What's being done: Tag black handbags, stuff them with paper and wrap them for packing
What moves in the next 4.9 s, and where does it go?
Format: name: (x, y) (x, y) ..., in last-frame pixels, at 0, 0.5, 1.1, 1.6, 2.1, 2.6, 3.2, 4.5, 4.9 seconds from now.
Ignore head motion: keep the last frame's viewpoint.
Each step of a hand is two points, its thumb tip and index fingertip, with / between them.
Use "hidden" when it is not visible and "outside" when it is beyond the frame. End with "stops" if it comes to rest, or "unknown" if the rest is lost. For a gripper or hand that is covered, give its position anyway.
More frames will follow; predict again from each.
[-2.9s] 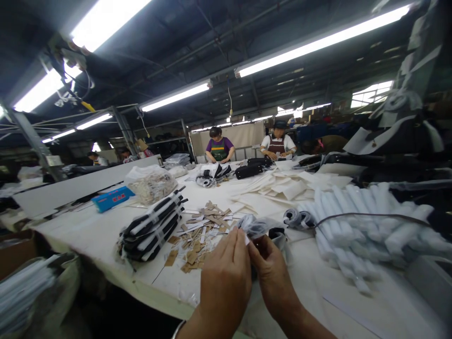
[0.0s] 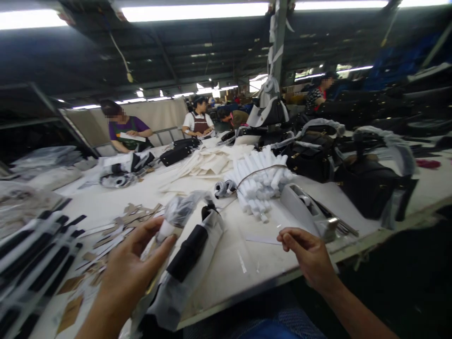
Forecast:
black handbag with wrapped strap: (180, 259) (180, 261) (176, 275) (175, 277) (183, 264) (180, 270) (187, 256) stops
brown and white cardboard strip: (168, 231) (179, 227) (182, 233) (181, 234) (178, 233) (176, 223) (181, 223) (197, 225) (197, 225)
piece of clear tape: (280, 229) (179, 232) hidden hidden hidden hidden hidden hidden hidden
hang tag with string: hidden hidden hidden hidden hidden hidden hidden (144, 262) (125, 246)
left hand: (174, 234)/(165, 220) (175, 240)/(170, 224) (175, 246)/(179, 232) (175, 246)/(172, 229) (180, 247)/(177, 229) (131, 293)/(152, 266) (164, 248)/(167, 226) (162, 249)/(161, 245) (127, 224)/(132, 221)
right hand: (284, 237)/(281, 236) (178, 236)/(186, 241) (182, 238)/(185, 249) (190, 237)/(184, 244) (169, 240)/(169, 225) (174, 218)/(163, 227) (196, 214)/(192, 209) unknown

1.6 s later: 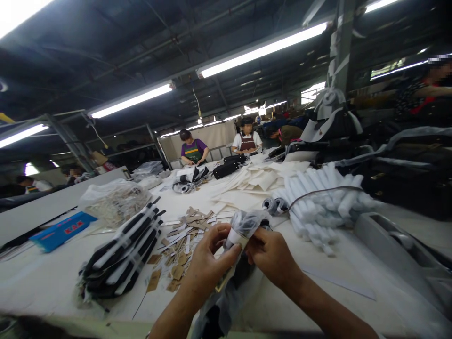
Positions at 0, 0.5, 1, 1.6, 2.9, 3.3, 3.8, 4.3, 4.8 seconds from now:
black handbag with wrapped strap: (233, 278) (241, 266) (236, 272) (243, 261) stops
brown and white cardboard strip: (237, 239) (237, 238) (234, 228) (238, 230) (252, 235) stops
hang tag with string: hidden hidden hidden hidden (201, 259) (195, 239) (211, 248) (243, 291) (288, 317)
left hand: (240, 246)/(235, 231) (243, 248)/(239, 232) (209, 272)/(218, 259) (231, 245)/(231, 228) (215, 252)/(213, 248) (198, 222)/(199, 220) (214, 202)/(219, 191) (235, 210)/(235, 198) (241, 239)/(243, 230)
right hand: (248, 243)/(244, 248) (240, 237)/(234, 226) (239, 222)/(228, 228) (256, 222)/(252, 218) unknown

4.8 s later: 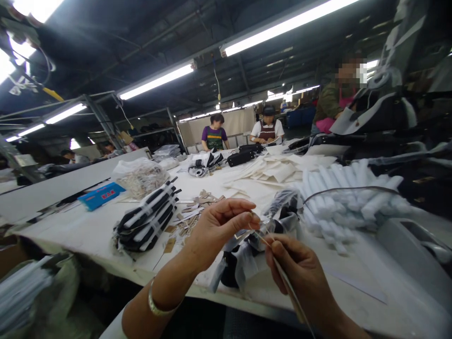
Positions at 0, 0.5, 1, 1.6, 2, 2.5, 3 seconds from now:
hang tag with string: (290, 290) (261, 294) (247, 283) (231, 283) (212, 275) (220, 241) (212, 252)
left hand: (253, 217)/(255, 210) (234, 238)/(237, 237) (225, 226)/(226, 232) (218, 242)/(226, 236) (215, 241)/(228, 239) (212, 235)/(221, 232) (206, 250)/(202, 234)
right hand: (269, 243)/(260, 245) (245, 253)/(240, 250) (241, 259)/(241, 247) (236, 271)/(231, 263) (231, 269)/(215, 266) (230, 246)/(224, 240) (236, 237)/(223, 227)

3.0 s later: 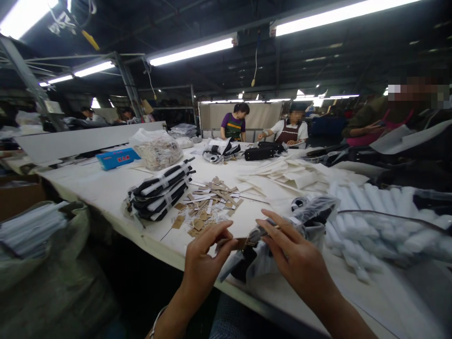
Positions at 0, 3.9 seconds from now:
left hand: (234, 240)/(231, 222) (349, 243)/(357, 226)

